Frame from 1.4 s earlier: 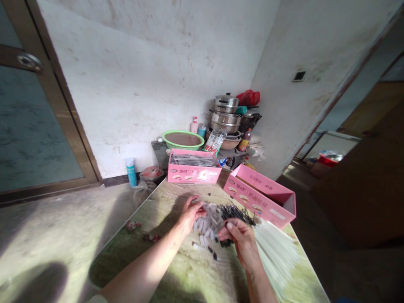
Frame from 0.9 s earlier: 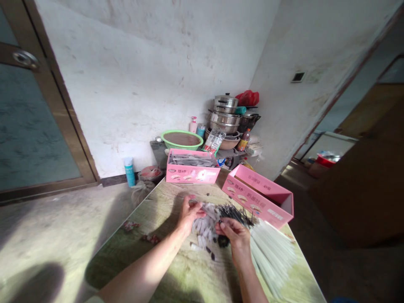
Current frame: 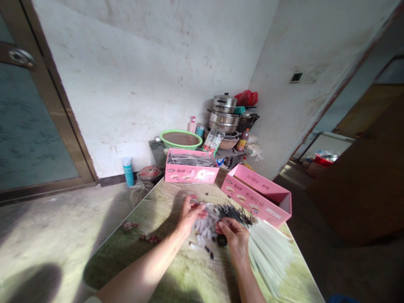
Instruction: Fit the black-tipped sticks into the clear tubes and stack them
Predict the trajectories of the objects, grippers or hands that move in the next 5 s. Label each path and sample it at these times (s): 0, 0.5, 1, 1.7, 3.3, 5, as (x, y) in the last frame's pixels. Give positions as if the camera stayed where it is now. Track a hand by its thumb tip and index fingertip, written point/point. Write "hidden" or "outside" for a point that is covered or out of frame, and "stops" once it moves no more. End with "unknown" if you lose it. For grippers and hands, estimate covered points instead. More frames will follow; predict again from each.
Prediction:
left hand: (206, 204)/(197, 198) (208, 206)/(200, 197) (207, 205)/(199, 197) (207, 204)/(199, 196) (201, 208)/(204, 204) (207, 205)/(207, 209)
right hand: (220, 222)/(220, 222) (226, 217)/(221, 230) (223, 218)/(222, 227) (224, 218)/(220, 230) (223, 220)/(220, 227) (216, 223)/(215, 238)

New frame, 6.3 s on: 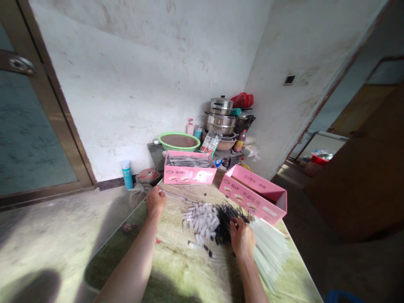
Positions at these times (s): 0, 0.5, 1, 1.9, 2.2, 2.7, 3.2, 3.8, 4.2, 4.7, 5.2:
clear plastic tube: hidden hidden hidden (264, 224) (267, 224) (234, 219) (234, 217) (224, 214) (229, 214) stops
thin black-tipped stick: hidden hidden (214, 215) (206, 211) (205, 209) (205, 207) (206, 207) (211, 208) hidden hidden hidden
clear plastic tube: hidden hidden hidden hidden (236, 248) (232, 256) stops
left hand: (163, 192)/(162, 190) (201, 206)/(205, 201) (211, 209)/(209, 211) (204, 202)/(201, 206) (203, 201)/(200, 204) (200, 201)/(197, 200) (200, 200)/(196, 200) (202, 200)/(205, 201) (211, 212)/(214, 203) (221, 235)/(220, 239) (215, 215)/(217, 214)
right hand: (234, 222)/(231, 221) (231, 224)/(229, 228) (217, 223)/(214, 224) (245, 224)/(247, 230) (253, 214)/(254, 225) (242, 217)/(242, 219) (242, 217)/(242, 219) (231, 217)/(230, 219) (234, 216)/(234, 220) (237, 216)/(238, 221) (237, 218)/(238, 217)

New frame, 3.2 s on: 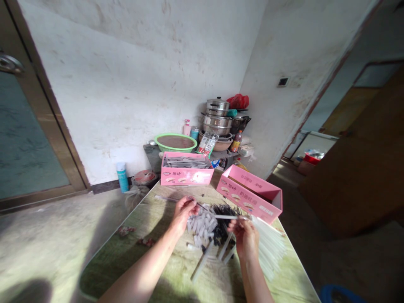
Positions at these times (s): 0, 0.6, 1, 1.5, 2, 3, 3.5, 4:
clear plastic tube: (232, 217) (222, 215) (227, 214) (232, 215) (230, 214) (218, 217) (216, 217) (227, 216)
left hand: (198, 201)/(194, 201) (200, 201)/(203, 202) (209, 213)/(212, 203) (220, 235)/(218, 239) (213, 216)/(215, 214) (200, 202)/(196, 201) (198, 200)/(195, 198) (189, 194)/(188, 191)
right hand: (240, 217)/(240, 219) (228, 218)/(228, 219) (232, 216)/(232, 221) (235, 216)/(235, 221) (235, 218)/(235, 217) (225, 219)/(227, 222) (222, 220)/(223, 223) (234, 218)/(235, 220)

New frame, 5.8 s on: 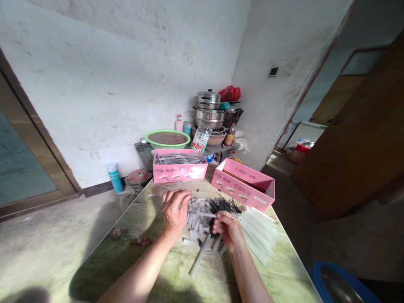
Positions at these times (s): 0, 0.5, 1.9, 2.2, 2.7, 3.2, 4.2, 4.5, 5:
clear plastic tube: (206, 215) (205, 218) (215, 209) stops
left hand: (188, 196)/(190, 195) (198, 197)/(198, 199) (198, 201)/(196, 201) (197, 202)/(199, 198) (200, 204)/(202, 202) (201, 205)/(200, 204) (203, 209)/(200, 206) (203, 210)/(200, 204) (203, 210)/(200, 202)
right hand: (216, 215)/(218, 216) (211, 217)/(213, 218) (224, 211)/(225, 214) (224, 210)/(225, 214) (225, 211)/(225, 214) (223, 210)/(223, 214) stops

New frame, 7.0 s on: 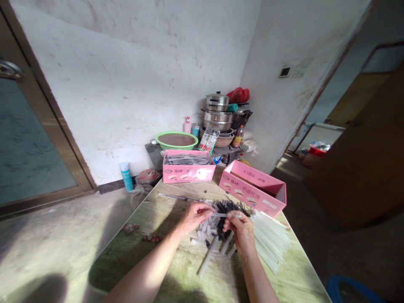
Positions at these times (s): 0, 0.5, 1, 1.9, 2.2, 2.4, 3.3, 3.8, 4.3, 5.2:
clear plastic tube: (223, 215) (222, 215) (223, 215) (224, 218) (224, 221) (225, 232) (221, 231) (226, 238) (222, 235) (213, 223)
small translucent cap: hidden hidden hidden hidden hidden (208, 205) (210, 213) (213, 215) (211, 213) hidden
left hand: (214, 214)/(214, 213) (210, 207)/(209, 212) (210, 210)/(210, 209) (211, 218)/(212, 215) (211, 218)/(214, 217) (211, 208)/(210, 205) (216, 211)/(211, 212) (216, 212)/(212, 211) (214, 208)/(210, 210) (209, 204)/(203, 206)
right hand: (228, 214)/(229, 216) (227, 214)/(228, 216) (228, 213)/(230, 216) (230, 212)/(231, 220) (228, 212)/(228, 220) (223, 216)/(223, 224) (215, 221)/(215, 233) (219, 221)/(214, 231) (216, 217)/(211, 227) (213, 221)/(213, 233)

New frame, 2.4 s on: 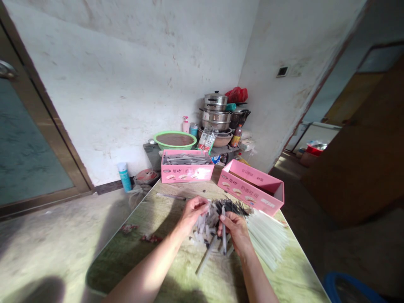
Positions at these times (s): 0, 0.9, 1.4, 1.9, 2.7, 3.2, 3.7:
clear plastic tube: (224, 231) (219, 230) (224, 237) (221, 234) (211, 222) (211, 220) (171, 197)
small translucent cap: (207, 205) (209, 212) (212, 214) (210, 212) hidden hidden hidden
left hand: (210, 207)/(208, 205) (214, 210)/(210, 211) (214, 211)/(211, 211) (213, 208)/(209, 209) (208, 203)/(202, 206) (208, 203)/(204, 205) (158, 188)/(159, 188)
right hand: (222, 215)/(222, 223) (214, 220)/(214, 232) (218, 220)/(213, 230) (215, 216)/(209, 227) (211, 221)/(212, 232) (212, 218)/(217, 236) (224, 213)/(221, 218)

